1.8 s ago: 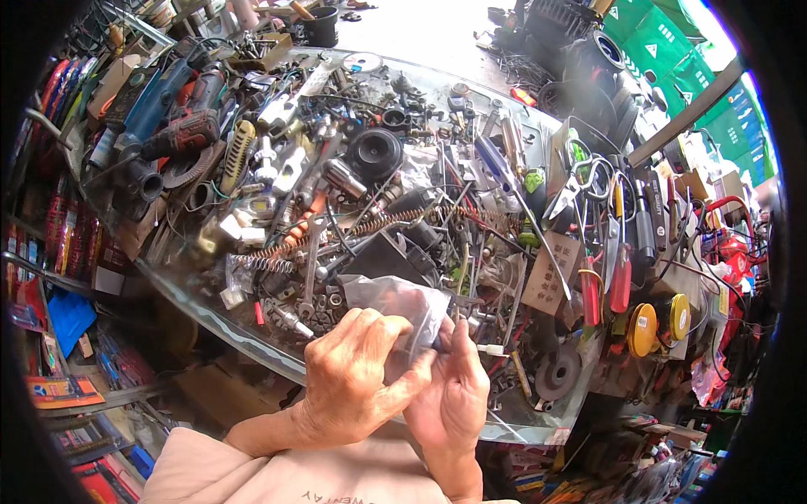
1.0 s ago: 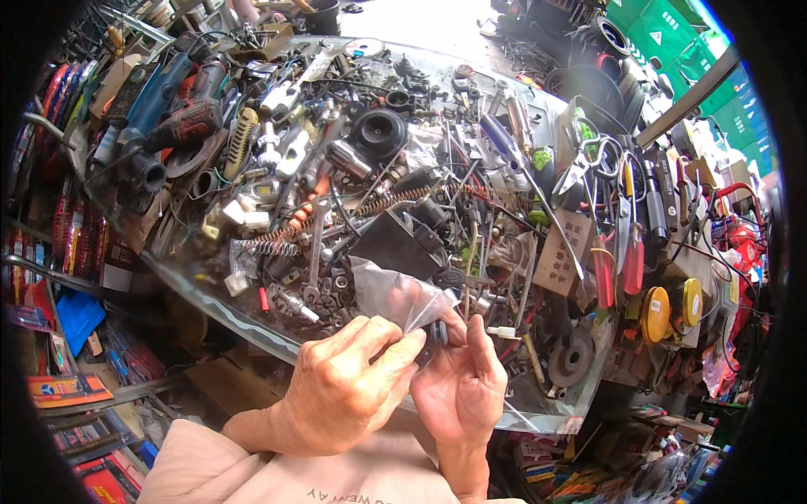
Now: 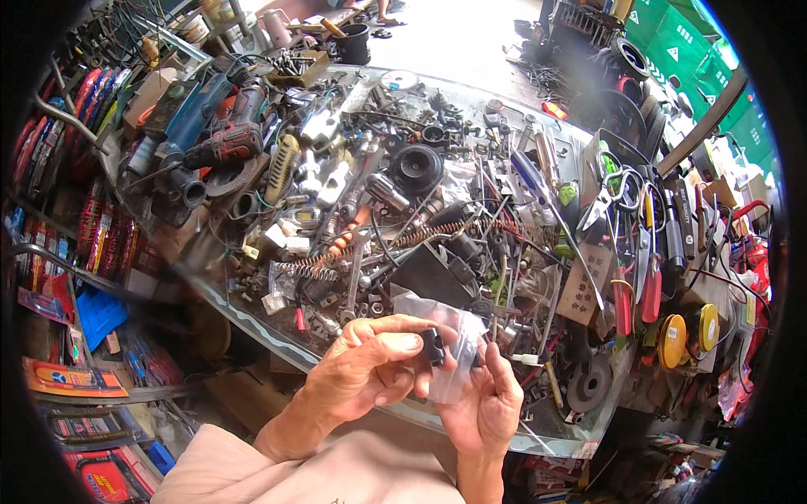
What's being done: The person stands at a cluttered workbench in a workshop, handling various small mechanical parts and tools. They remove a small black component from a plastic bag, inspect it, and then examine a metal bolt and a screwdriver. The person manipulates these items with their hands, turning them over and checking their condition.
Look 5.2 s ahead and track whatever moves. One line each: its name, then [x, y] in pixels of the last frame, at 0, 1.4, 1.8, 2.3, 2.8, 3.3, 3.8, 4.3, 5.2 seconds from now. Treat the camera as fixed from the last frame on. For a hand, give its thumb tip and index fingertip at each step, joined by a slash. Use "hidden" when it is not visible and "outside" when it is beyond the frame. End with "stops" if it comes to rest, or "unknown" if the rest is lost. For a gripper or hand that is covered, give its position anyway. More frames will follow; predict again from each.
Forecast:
black cylindrical rubber cap: [432, 345] [427, 348] [425, 358] [423, 350] [424, 369] [421, 351] [416, 342] [418, 334] hidden
round black rubber grommet: hidden hidden hidden hidden hidden hidden [476, 362] [487, 370] [476, 380]
left hand: [411, 339]/[444, 333] [430, 367]/[422, 336] [428, 373]/[429, 343] [425, 366]/[430, 340] [436, 389]/[431, 354] [431, 373]/[436, 343] [397, 328]/[446, 339] [402, 323]/[436, 331] [464, 397]/[472, 363]
right hand: [500, 352]/[467, 325] [476, 369]/[457, 320] [470, 366]/[455, 321] [468, 364]/[457, 321] [470, 364]/[456, 320] [470, 371]/[462, 327] [453, 369]/[463, 329] [509, 371]/[479, 338] [528, 373]/[473, 343]

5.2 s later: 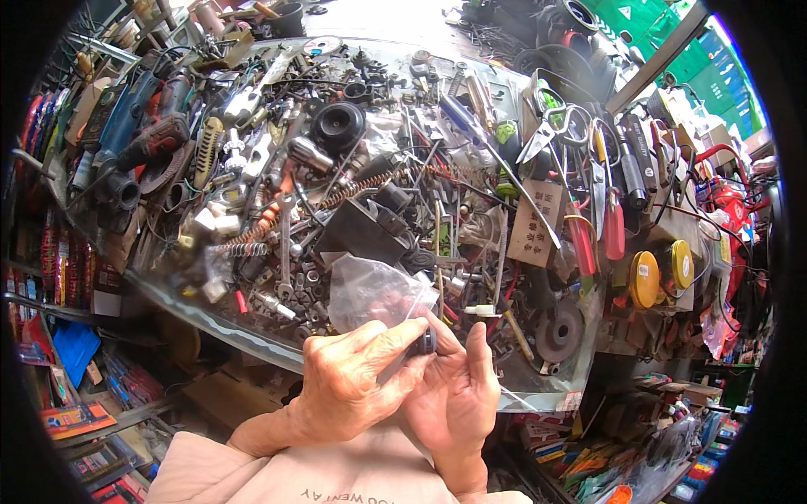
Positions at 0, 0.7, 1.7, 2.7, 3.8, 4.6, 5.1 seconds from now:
black cylindrical rubber cap: hidden [331, 353] [344, 369] [331, 358] hidden hidden [330, 339]
round black rubber grommet: [427, 341] [394, 337] [402, 350] [412, 352] [438, 361] stops
black rubber sleeve with side hole: hidden [420, 354] [420, 350] hidden [387, 319] [378, 322] [393, 342]
left hand: [419, 361]/[418, 323] [385, 354]/[401, 324] [405, 373]/[397, 327] [372, 335]/[361, 327] [367, 318]/[384, 315] [348, 314]/[356, 317] [369, 344]/[393, 321]
right hand: [486, 328]/[418, 301] [459, 344]/[411, 303] [458, 334]/[409, 305] [435, 362]/[404, 309] [469, 340]/[417, 312] [460, 346]/[433, 325] [463, 347]/[437, 326]

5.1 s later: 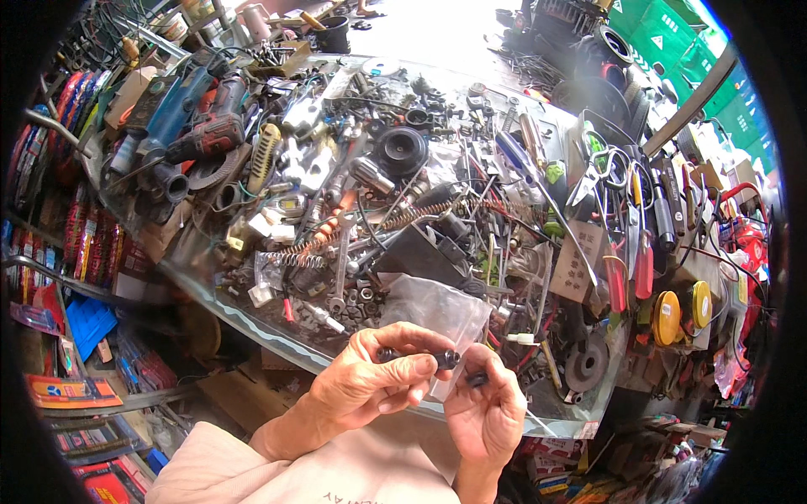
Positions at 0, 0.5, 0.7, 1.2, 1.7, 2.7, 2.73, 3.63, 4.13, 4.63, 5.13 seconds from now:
clear plastic zip bag: [435, 320] [435, 320] [435, 320] [435, 320] [435, 320] [435, 320] [435, 320] [435, 320] [435, 320] [435, 320] [417, 321]
black cylindrical rubber cap: [386, 354] [392, 357] [395, 363] [400, 398] [393, 375] [415, 399] [417, 396] [417, 376] hidden hidden hidden
round black rubber grommet: [477, 378] [489, 375] hidden hidden hidden hidden hidden [500, 402] [493, 398] [486, 393] hidden
black rubber sleeve with side hole: [445, 360] [449, 365] [450, 372] [466, 391] [451, 376] [476, 389] [481, 386] [502, 388] [503, 401] hidden hidden
left hand: [424, 361]/[445, 341] [436, 368]/[452, 341] [447, 385]/[456, 356] [460, 406]/[474, 371] [441, 372]/[460, 371] [418, 357]/[459, 381] [412, 354]/[458, 375] [425, 395]/[450, 351] [479, 446]/[505, 416] [436, 367]/[427, 359] [430, 357]/[413, 357]
right hand: [503, 370]/[482, 349] [509, 366]/[492, 342] [500, 384]/[482, 362] [476, 385]/[461, 376] [477, 396]/[464, 388] [497, 384]/[476, 375] [507, 382]/[479, 374] [541, 378]/[504, 348] [529, 385]/[505, 382] [448, 365]/[461, 355] [428, 371]/[432, 361]

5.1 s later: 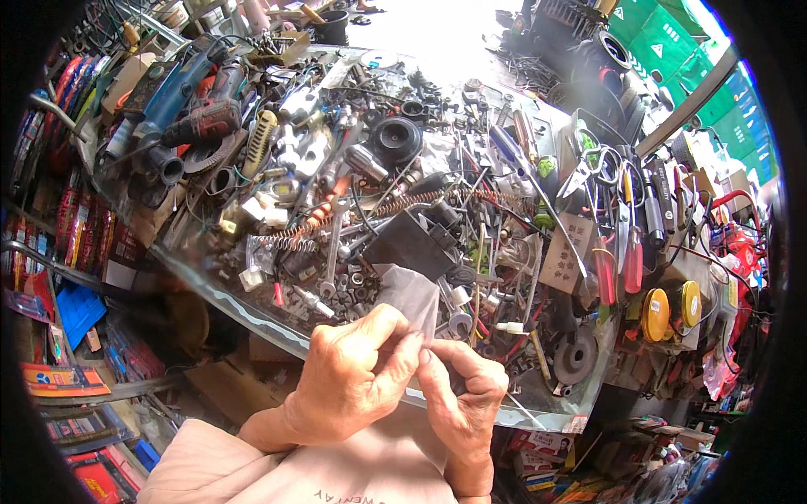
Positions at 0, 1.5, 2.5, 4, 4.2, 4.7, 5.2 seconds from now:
clear plastic zip bag: [409, 302] [450, 343] [457, 317] [435, 324] [421, 329] [435, 326] [459, 331]
round black rubber grommet: hidden hidden hidden [519, 332] [494, 335] hidden hidden
left hand: [421, 341]/[403, 341] [371, 337]/[404, 310] [395, 353]/[404, 308] [378, 314]/[395, 282] [371, 310]/[386, 275] [386, 312]/[391, 282] [409, 322]/[419, 295]
right hand: [418, 356]/[422, 347] [473, 374]/[478, 362] [475, 334]/[469, 309] [565, 312]/[525, 282] [552, 315]/[512, 279] [560, 349]/[528, 330] [505, 350]/[496, 351]

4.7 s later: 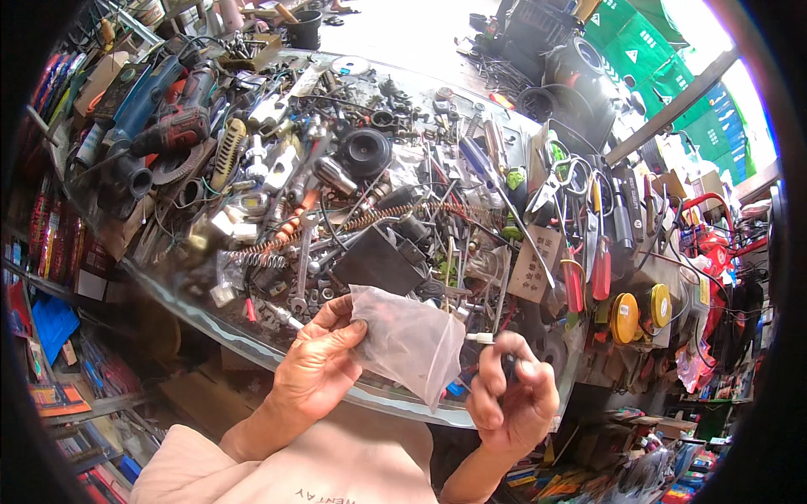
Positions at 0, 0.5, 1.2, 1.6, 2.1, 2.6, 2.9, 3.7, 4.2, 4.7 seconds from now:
clear plastic zip bag: [406, 341] [439, 344] [396, 348] [415, 359] [444, 369] [441, 369] [456, 359] [448, 359] [445, 351] [408, 381]
left hand: [357, 327]/[360, 297] [380, 337]/[389, 309] [395, 350]/[380, 287] [426, 343]/[427, 301] [408, 373]/[429, 334] [436, 364]/[453, 324] [451, 359]/[464, 317] [451, 350]/[459, 308] [432, 338]/[443, 298] [418, 405]/[427, 281]
right hand: [529, 358]/[497, 341] [475, 360]/[467, 361] [409, 348]/[412, 360] [416, 364]/[420, 372] [477, 351]/[486, 361] [447, 371]/[459, 360] [443, 374]/[457, 335] [413, 355]/[454, 307] [411, 381]/[484, 341] [453, 390]/[456, 370]

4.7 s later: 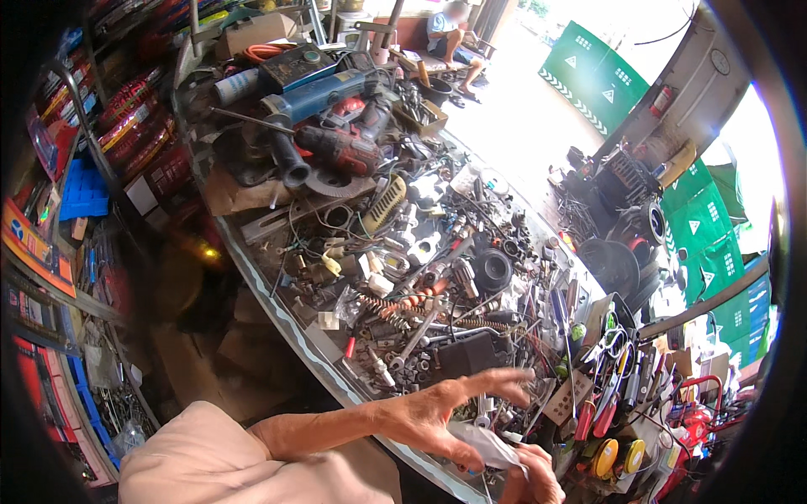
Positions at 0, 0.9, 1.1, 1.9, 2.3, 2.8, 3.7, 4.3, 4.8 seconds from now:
clear plastic zip bag: [487, 446] [479, 416] [473, 413] [462, 413] [455, 411] [455, 409] [438, 409] [444, 409] [447, 412]
left hand: [486, 463]/[530, 386] [452, 420]/[463, 412] [442, 412]/[456, 402] [457, 419]/[456, 403] [451, 412]/[452, 396] [448, 415]/[452, 404] [444, 408]/[449, 397] stops
right hand: [513, 459]/[523, 446] [479, 433]/[483, 434] [473, 428]/[475, 432] [467, 420]/[473, 409] [467, 410]/[469, 403] [464, 409]/[466, 401] [455, 402]/[462, 396] [457, 400]/[461, 396] [448, 405]/[460, 407]

